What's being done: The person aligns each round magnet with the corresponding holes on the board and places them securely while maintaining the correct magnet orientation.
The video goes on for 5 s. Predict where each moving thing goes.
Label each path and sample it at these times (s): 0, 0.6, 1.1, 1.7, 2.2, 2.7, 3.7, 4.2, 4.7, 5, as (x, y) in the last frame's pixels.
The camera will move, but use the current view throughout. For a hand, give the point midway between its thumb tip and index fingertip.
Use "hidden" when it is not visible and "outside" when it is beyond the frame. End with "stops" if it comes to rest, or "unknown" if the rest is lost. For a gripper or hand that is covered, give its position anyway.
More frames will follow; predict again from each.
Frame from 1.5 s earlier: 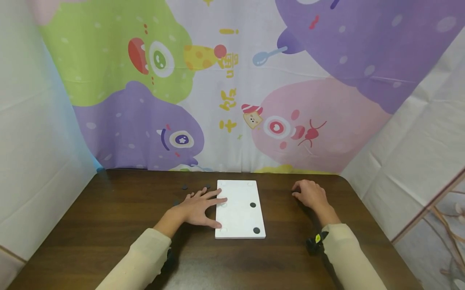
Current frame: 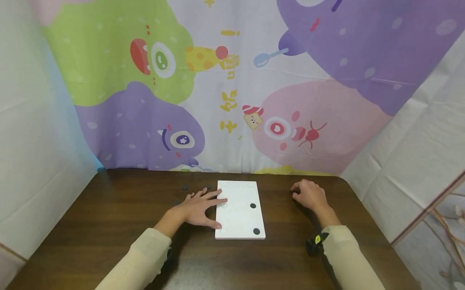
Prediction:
round black magnet: (294, 191) (293, 188) (293, 187) (289, 188) (286, 187) (282, 186) (275, 184) (269, 184) (264, 183) (261, 182)
right hand: (287, 191) (287, 187) (286, 186) (283, 187) (279, 186) (276, 185) (269, 183) (263, 182) (258, 182) (255, 182)

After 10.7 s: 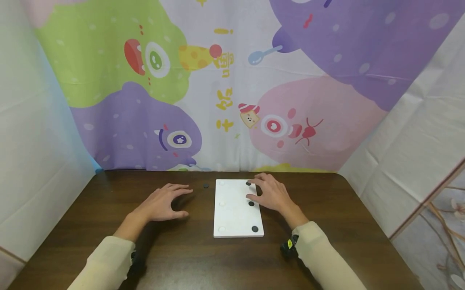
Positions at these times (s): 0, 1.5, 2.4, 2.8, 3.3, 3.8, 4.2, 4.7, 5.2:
round black magnet: (175, 203) (175, 203) (175, 203) (175, 203) (176, 204) (177, 202) (179, 199) (181, 196) (184, 193)
left hand: (191, 199) (180, 204) (180, 204) (179, 204) (177, 202) (179, 201) (180, 197) (182, 195) (185, 192)
right hand: (245, 187) (242, 196) stops

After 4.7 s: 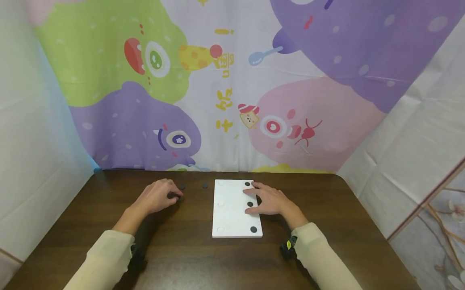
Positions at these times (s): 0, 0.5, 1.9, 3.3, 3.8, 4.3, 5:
round black magnet: (179, 197) (183, 194) (197, 189) (212, 183) (216, 183) (219, 180) (223, 180)
left hand: (181, 195) (184, 192) (197, 187) (211, 182) (214, 182) (219, 180) (223, 179)

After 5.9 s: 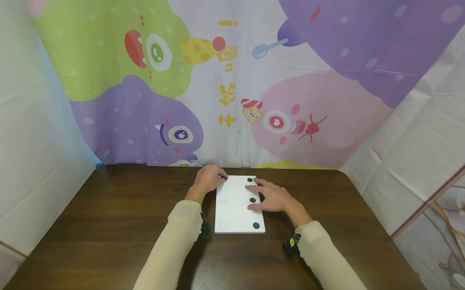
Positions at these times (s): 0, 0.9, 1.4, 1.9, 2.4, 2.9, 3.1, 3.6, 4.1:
left hand: (225, 177) (225, 178) (225, 178) (225, 176) (222, 174) (216, 174) (214, 174) (211, 175) (209, 178)

